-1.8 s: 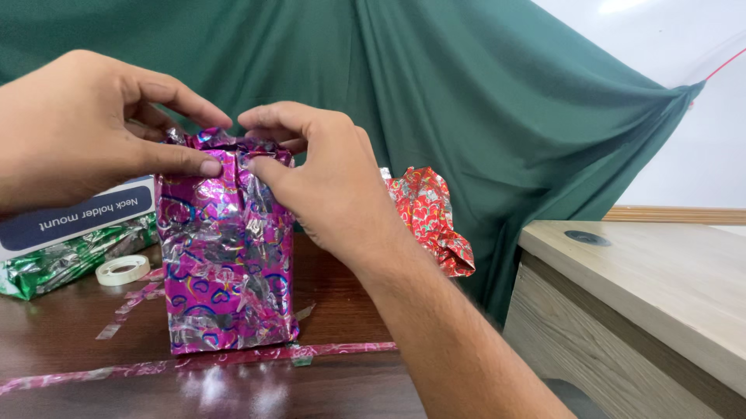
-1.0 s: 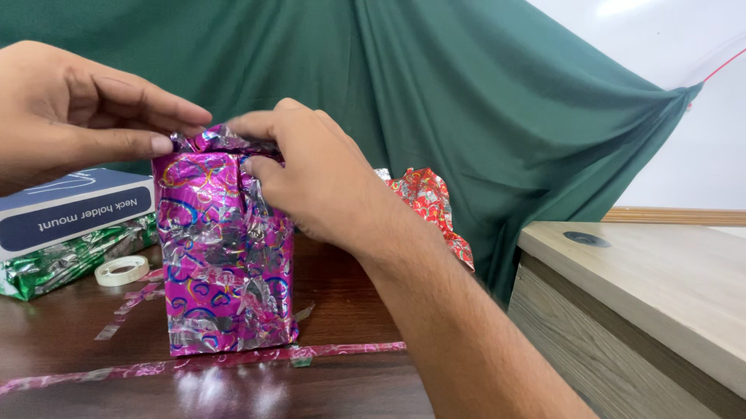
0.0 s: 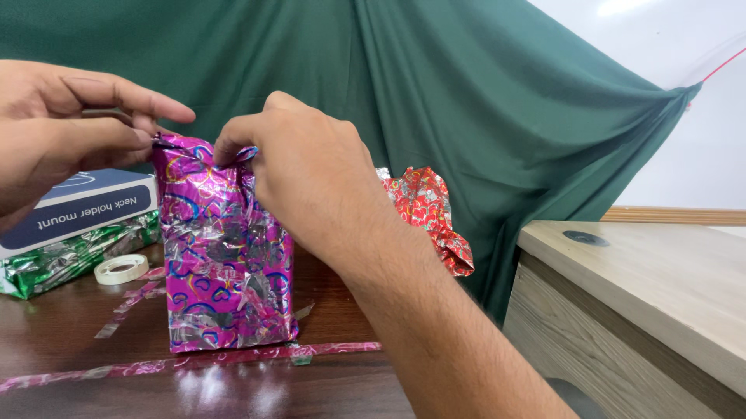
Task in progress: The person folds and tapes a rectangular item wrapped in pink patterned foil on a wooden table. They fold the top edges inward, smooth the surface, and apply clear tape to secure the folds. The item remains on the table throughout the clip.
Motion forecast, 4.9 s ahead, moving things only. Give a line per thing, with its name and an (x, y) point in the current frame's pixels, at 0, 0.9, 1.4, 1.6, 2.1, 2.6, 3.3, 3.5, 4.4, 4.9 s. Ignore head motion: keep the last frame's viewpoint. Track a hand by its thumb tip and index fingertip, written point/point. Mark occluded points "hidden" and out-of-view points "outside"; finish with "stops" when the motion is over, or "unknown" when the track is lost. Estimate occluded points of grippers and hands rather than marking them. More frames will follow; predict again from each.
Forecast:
box wrapped in pink patterned foil: (227, 247) (228, 250) (228, 250) (227, 248) (225, 241) (216, 232) (137, 216) (95, 207) (254, 251) (270, 253)
left hand: (147, 140)/(181, 114) (188, 167)/(191, 146) (201, 145)/(180, 121) (198, 138)/(202, 133) (229, 145)/(232, 155) (222, 157)/(187, 117) (82, 111)/(136, 135) (59, 123)/(122, 144) (289, 160)/(273, 174) (296, 169)/(274, 175)
right hand: (258, 160)/(222, 156) (260, 191)/(243, 137) (255, 203)/(246, 156) (254, 202)/(244, 152) (262, 195)/(240, 128) (286, 170)/(333, 126) (354, 221)/(359, 188) (374, 228)/(372, 190) (305, 163)/(272, 191) (327, 173)/(294, 197)

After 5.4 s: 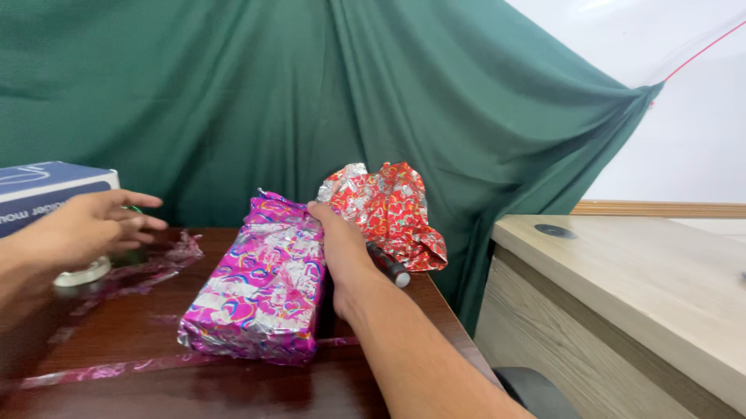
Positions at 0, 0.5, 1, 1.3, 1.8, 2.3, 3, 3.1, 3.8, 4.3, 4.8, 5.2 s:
box wrapped in pink patterned foil: (263, 282) (266, 278) (266, 280) (266, 280) (262, 281) (263, 280) (261, 281) (260, 280) (262, 280) (257, 282) (236, 315) (234, 316)
strip of clear tape with pink flecks: (184, 246) (184, 246) (184, 246) (184, 246) (184, 246) (184, 246) (185, 245) (186, 245) (172, 228) (183, 211) (183, 182) (242, 163)
left hand: (150, 214)/(164, 204) (129, 252)/(142, 235) (157, 259)/(160, 248) (157, 257)/(155, 248) (133, 244)/(140, 233) (112, 210)/(129, 193) (165, 247)/(170, 238) (164, 247)/(169, 241) (156, 216)/(153, 215) (171, 197)/(177, 197) (165, 167)/(172, 167) (217, 165)/(232, 170)
right hand: (310, 203)/(296, 220) (318, 200)/(301, 216) (317, 201)/(303, 217) (317, 200)/(301, 217) (315, 200)/(301, 217) (315, 199)/(298, 219) (313, 199)/(296, 217) (313, 200)/(297, 218) (314, 199)/(300, 216) (306, 201)/(291, 221) (290, 240)/(310, 245) (284, 239)/(290, 231)

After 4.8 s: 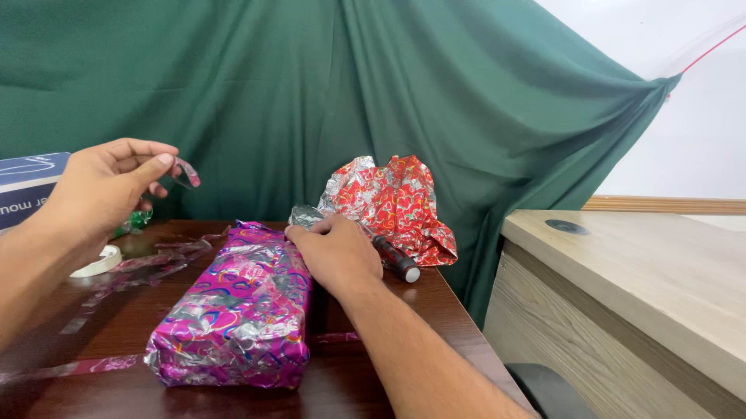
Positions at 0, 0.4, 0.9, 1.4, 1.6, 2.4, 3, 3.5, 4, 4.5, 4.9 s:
box wrapped in pink patterned foil: (239, 308) (237, 310) (237, 311) (236, 313) (235, 312) (235, 312) (235, 312) (235, 311) (235, 311) (238, 299) (240, 250)
strip of clear tape with pink flecks: (184, 172) (243, 151) (283, 169) (289, 194) (288, 188) (294, 209) (293, 208) (299, 209) (297, 213) (320, 210) (324, 193)
left hand: (168, 159)/(175, 160) (220, 157)/(235, 163) (263, 175)/(278, 188) (271, 193)/(282, 205) (272, 194)/(284, 208) (276, 201)/(285, 217) (278, 204)/(287, 218) (279, 231)/(269, 225) (289, 240)/(277, 247) (285, 228)/(271, 223) (260, 185)/(240, 157)
right hand: (293, 234)/(313, 239) (287, 233)/(293, 225) (289, 235)/(309, 188) (278, 224)/(303, 181) (275, 196)/(292, 190) (306, 179)/(295, 201) (300, 207)/(308, 190) (310, 208)/(312, 193) (306, 212)/(306, 196) (328, 210)/(331, 193) (313, 192)/(320, 170)

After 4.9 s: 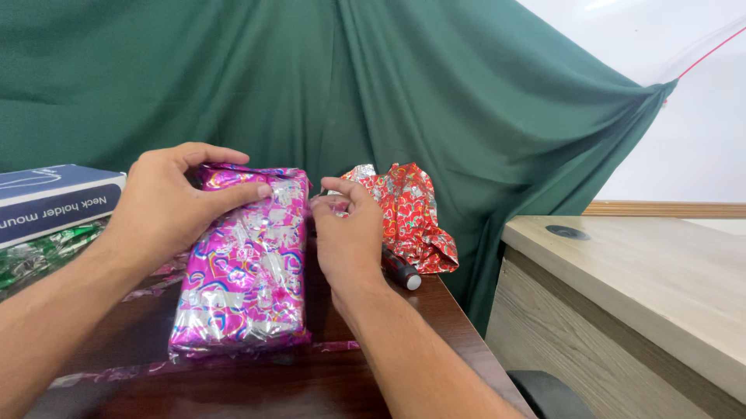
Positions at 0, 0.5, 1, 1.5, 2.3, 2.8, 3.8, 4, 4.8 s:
box wrapped in pink patterned foil: (245, 260) (231, 226) stops
strip of clear tape with pink flecks: (326, 203) (304, 167) (291, 130) (248, 118) (233, 141) (229, 146) (222, 151) (224, 152) (233, 159)
left hand: (264, 195)/(244, 168) (236, 168)/(208, 112) (227, 175)/(203, 142) (214, 149)/(207, 146) (215, 156)/(211, 135) (216, 159)/(208, 137) (216, 169)/(213, 126) (215, 174)/(226, 136) (214, 175)/(224, 146)
right hand: (315, 201)/(322, 180) (306, 166)/(302, 148) (287, 140)/(291, 116) (266, 134)/(260, 110) (247, 158)/(236, 150) (254, 149)/(249, 143) (227, 165)/(224, 152) (233, 170)/(222, 155) (253, 190)/(234, 164)

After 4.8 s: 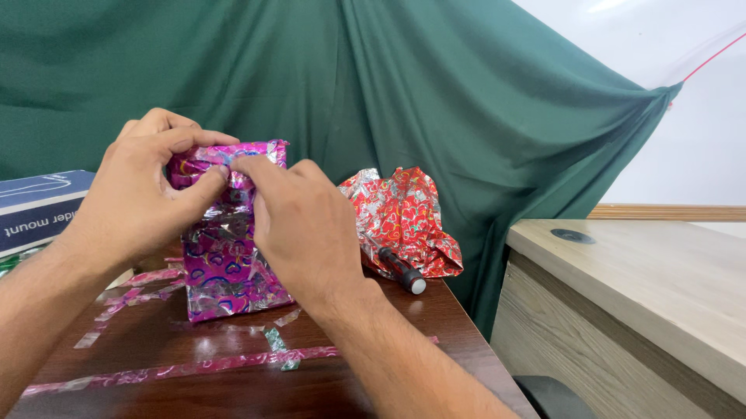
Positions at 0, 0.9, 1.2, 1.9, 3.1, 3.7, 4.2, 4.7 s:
strip of clear tape with pink flecks: (239, 159) (234, 159) (234, 159) (234, 159) (234, 159) (234, 159) (234, 159) (220, 158)
left hand: (219, 176)/(229, 147) (218, 185)/(229, 147) (246, 185)/(227, 150) (225, 156)/(226, 143) (207, 178)/(203, 160) (203, 158)/(205, 156) (214, 181)/(204, 169) (203, 158)/(195, 157)
right hand: (258, 190)/(239, 164) (257, 207)/(254, 183) (256, 158)/(310, 142) (266, 149)/(282, 143) (246, 157)/(281, 147) (244, 158)/(278, 146) (243, 158)/(289, 134) (233, 144)/(265, 138)

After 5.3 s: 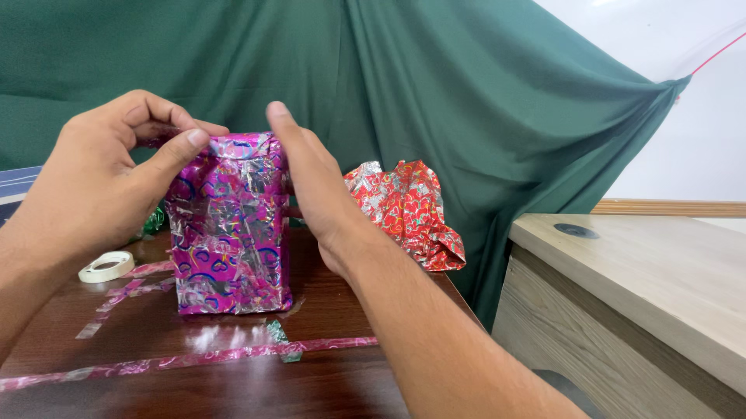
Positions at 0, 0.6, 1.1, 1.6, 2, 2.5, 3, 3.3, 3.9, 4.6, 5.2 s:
strip of clear tape with pink flecks: (231, 145) (227, 145) (221, 145) (176, 103) (186, 110) (176, 121) (171, 122) (172, 120) (190, 115) (183, 108) hidden
left hand: (199, 140)/(193, 144) (196, 135)/(194, 143) (193, 122)/(197, 138) (139, 82)/(149, 95) (148, 92)/(166, 110) (171, 126)/(179, 132) (175, 133)/(184, 132) (169, 134)/(179, 131) (177, 157)/(184, 123) (180, 147)/(165, 96) (182, 147)/(166, 94)
right hand: (275, 117)/(264, 141) (227, 175)/(275, 129) (228, 176)/(276, 130) (236, 179)/(282, 133) (218, 168)/(279, 117) (192, 127)/(218, 97) (170, 129)/(184, 88) (182, 137)/(179, 105) (210, 122)/(201, 109) (202, 118)/(211, 105) (190, 145)/(203, 142)

